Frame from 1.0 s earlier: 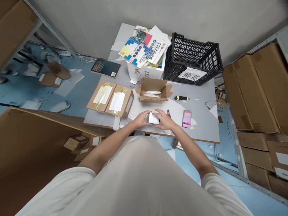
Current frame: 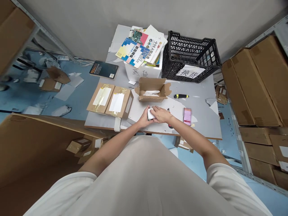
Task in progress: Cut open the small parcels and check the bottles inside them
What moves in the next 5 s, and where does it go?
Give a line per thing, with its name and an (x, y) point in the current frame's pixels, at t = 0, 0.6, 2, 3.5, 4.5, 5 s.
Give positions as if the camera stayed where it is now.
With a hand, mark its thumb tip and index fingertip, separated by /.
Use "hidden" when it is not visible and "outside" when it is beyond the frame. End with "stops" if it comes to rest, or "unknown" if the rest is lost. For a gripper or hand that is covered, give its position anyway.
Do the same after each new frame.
green and white product box: (151, 114) (152, 115) (151, 112) (150, 104) stops
pink bottle: hidden hidden (154, 111) (159, 105) stops
left hand: (154, 121)/(149, 106) (155, 119)/(153, 109) (152, 120)/(150, 111) (154, 120)/(151, 113) (153, 122)/(151, 117) (148, 115)/(154, 113)
right hand: (154, 119)/(151, 112) (158, 116)/(152, 114) (155, 115)/(157, 109) (170, 89)/(169, 86) (172, 90)/(170, 88) (172, 91)/(170, 84)

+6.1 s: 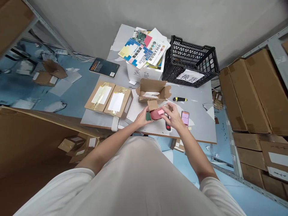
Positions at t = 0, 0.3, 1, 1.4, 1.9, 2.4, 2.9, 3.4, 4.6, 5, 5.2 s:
green and white product box: (151, 113) (150, 115) (152, 112) (153, 115) (152, 114) (151, 114) (150, 114) (151, 115) (182, 56) (176, 59) (176, 60)
left hand: (154, 122)/(150, 105) (150, 122)/(147, 106) (148, 120)/(145, 107) (150, 122)/(150, 114) (150, 120)/(149, 110) (152, 120)/(149, 108) (152, 121)/(150, 107) (151, 122)/(150, 108) (140, 104)/(147, 101) (141, 104)/(147, 101) (143, 104)/(147, 100)
right hand: (162, 116)/(162, 107) (150, 118)/(154, 110) (155, 118)/(158, 109) (158, 108)/(156, 104) (153, 120)/(151, 112) (153, 119)/(149, 113) (152, 121)/(148, 114) (151, 123)/(150, 115) (181, 55)/(187, 51) (174, 59)/(178, 58) (172, 62)/(177, 58)

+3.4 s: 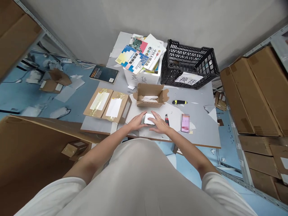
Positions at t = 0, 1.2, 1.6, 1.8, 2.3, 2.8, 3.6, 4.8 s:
green and white product box: (149, 119) (179, 59) (173, 62) (173, 63) (178, 63) stops
opened cardboard mailer box: (150, 96) (150, 96) (150, 96) (150, 96) (150, 96) (149, 97) (147, 111) (152, 117)
left hand: (148, 127)/(148, 112) (138, 108)/(144, 106) (139, 109)/(144, 105) (140, 109)/(145, 105) (141, 108)/(143, 102) (139, 108)/(137, 101) (135, 123)/(134, 114) (135, 125)/(136, 125)
right hand: (149, 128)/(147, 119) (177, 58)/(183, 54) (171, 62)/(175, 61) (168, 65)/(174, 61) (174, 74)/(177, 65) (157, 103)/(158, 101) (154, 129)/(156, 120) (163, 136)/(163, 129)

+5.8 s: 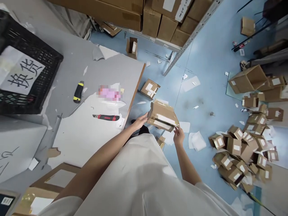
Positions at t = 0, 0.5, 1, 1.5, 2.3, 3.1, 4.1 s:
small taped parcel with white label: (52, 189) (52, 189) (52, 189) (52, 189) (52, 189) (52, 189) (82, 151)
right hand: (177, 132)/(176, 125) (143, 109)/(142, 107) (120, 108)/(116, 104) (121, 112)/(116, 104) (146, 112)/(145, 107) (77, 137)/(71, 134) (88, 151)/(87, 139)

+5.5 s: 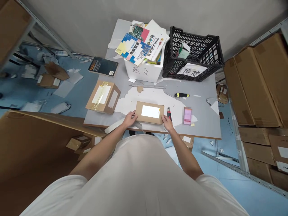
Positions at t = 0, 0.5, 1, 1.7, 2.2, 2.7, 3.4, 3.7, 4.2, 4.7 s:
small taped parcel with white label: (149, 113) (149, 112) (150, 111) (148, 113) (149, 114) (148, 114) (148, 108) (148, 108) (149, 107) (147, 105)
red and black utility knife: (169, 114) (169, 114) (169, 114) (169, 114) (169, 114) (169, 114) (169, 115) (169, 116) (144, 106) (146, 104)
left hand: (137, 116)/(137, 111) (138, 121)/(137, 114) (139, 113)/(136, 107) (136, 115)/(134, 111) (136, 114)/(133, 110) (133, 124)/(134, 116) (137, 110)/(133, 105) (138, 112)/(133, 104) (138, 113)/(138, 109) (141, 112)/(138, 108)
right hand: (163, 117)/(161, 115) (160, 124)/(160, 116) (164, 113)/(162, 112) (162, 117)/(162, 112) (162, 115)/(160, 114) (157, 128)/(159, 117) (166, 112)/(166, 110) (167, 121)/(171, 115) (153, 109)/(145, 104) (152, 105)/(142, 103)

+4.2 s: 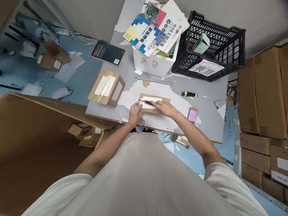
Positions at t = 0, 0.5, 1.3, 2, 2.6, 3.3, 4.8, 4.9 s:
red and black utility knife: (149, 103) (145, 100) (153, 108) (189, 113) (193, 115) (193, 111) (189, 119) (190, 116)
left hand: (143, 110)/(143, 106) (146, 109)/(143, 104) (144, 109)/(142, 104) (144, 109)/(142, 104) (152, 113)/(152, 95) (151, 112)/(155, 94) (151, 113)/(154, 94) (152, 104)/(151, 91)
right hand: (160, 107)/(151, 102) (159, 104)/(149, 100) (163, 105)/(155, 102) (192, 114)/(179, 109) (179, 118)/(180, 112) (177, 119)/(177, 112) (178, 126)/(178, 120) (178, 123)/(177, 120)

